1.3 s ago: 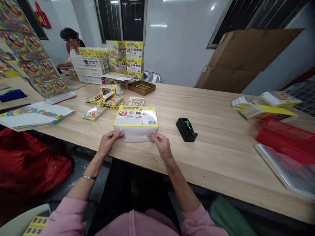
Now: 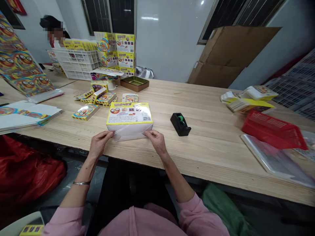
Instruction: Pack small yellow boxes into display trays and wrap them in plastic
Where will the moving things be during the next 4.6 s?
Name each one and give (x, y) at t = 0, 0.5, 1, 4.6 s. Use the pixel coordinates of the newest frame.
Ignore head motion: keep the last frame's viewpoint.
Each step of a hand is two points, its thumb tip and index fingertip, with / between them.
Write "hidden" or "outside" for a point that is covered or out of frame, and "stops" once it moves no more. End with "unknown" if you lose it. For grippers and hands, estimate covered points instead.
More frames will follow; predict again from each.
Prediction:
plastic-wrapped yellow display tray of boxes: (129, 120) (130, 121) (131, 120) (25, 126)
stack of small yellow boxes: (106, 99) (106, 99) (106, 99) (103, 106)
left hand: (112, 134)/(111, 132) (116, 133)/(110, 134) (117, 132)/(109, 130) (101, 118)/(99, 120)
right hand: (145, 132)/(144, 135) (145, 132)/(145, 135) (145, 128)/(150, 131) (110, 115)/(105, 108)

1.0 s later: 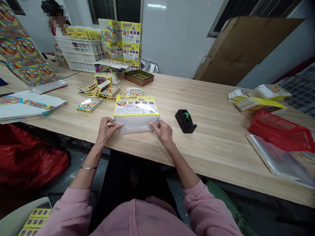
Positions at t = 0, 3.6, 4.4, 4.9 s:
plastic-wrapped yellow display tray of boxes: (137, 113) (32, 119) stops
small yellow box: (90, 104) (98, 106) (93, 104) (93, 104)
stack of small yellow boxes: (110, 92) (107, 98) (116, 95) (112, 98)
small yellow box: hidden (91, 88) (98, 95) (105, 96)
left hand: (122, 125)/(114, 124) (105, 111)/(103, 113) (96, 95)/(96, 95) (105, 96)/(105, 97)
right hand: (151, 123)/(155, 127) (114, 108)/(109, 101) (117, 94)/(119, 88) unknown

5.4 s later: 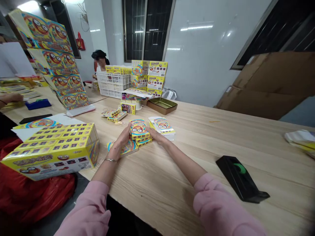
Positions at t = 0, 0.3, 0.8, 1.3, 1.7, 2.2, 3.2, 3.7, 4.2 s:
small yellow box: (125, 148) (125, 148) (125, 147) (154, 130) (152, 127) stops
stack of small yellow boxes: (140, 132) (146, 135) (151, 138) (153, 143) (151, 144) (151, 144) (151, 144) (151, 144) hidden
small yellow box: (139, 127) (145, 130) (150, 133) hidden hidden hidden hidden hidden hidden
bunch of small yellow boxes: (114, 115) (114, 115) (114, 115) (114, 115) (114, 115) (114, 115) (114, 115) (113, 116) (107, 107)
left hand: (132, 121)/(139, 126) (140, 123)/(147, 129) (129, 155)/(123, 137) (151, 126)/(148, 124) (126, 134)/(125, 129) (129, 142)/(133, 135) (140, 136)/(139, 130) unknown

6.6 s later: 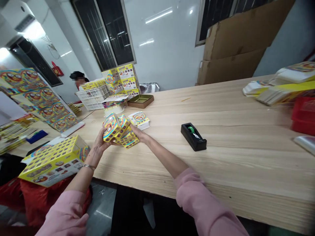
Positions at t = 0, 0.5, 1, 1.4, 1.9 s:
stack of small yellow boxes: (123, 132) (108, 146) (106, 151) stops
left hand: (109, 128)/(114, 127) (95, 153)/(100, 150) (90, 157)/(90, 154) (97, 157)/(92, 153) (110, 155)/(108, 150)

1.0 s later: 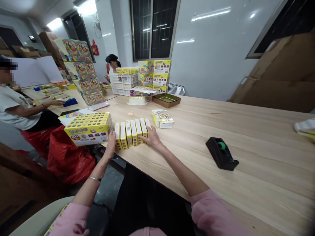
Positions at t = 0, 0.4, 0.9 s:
left hand: (118, 133)/(117, 131) (125, 135)/(121, 130) (135, 138)/(134, 133)

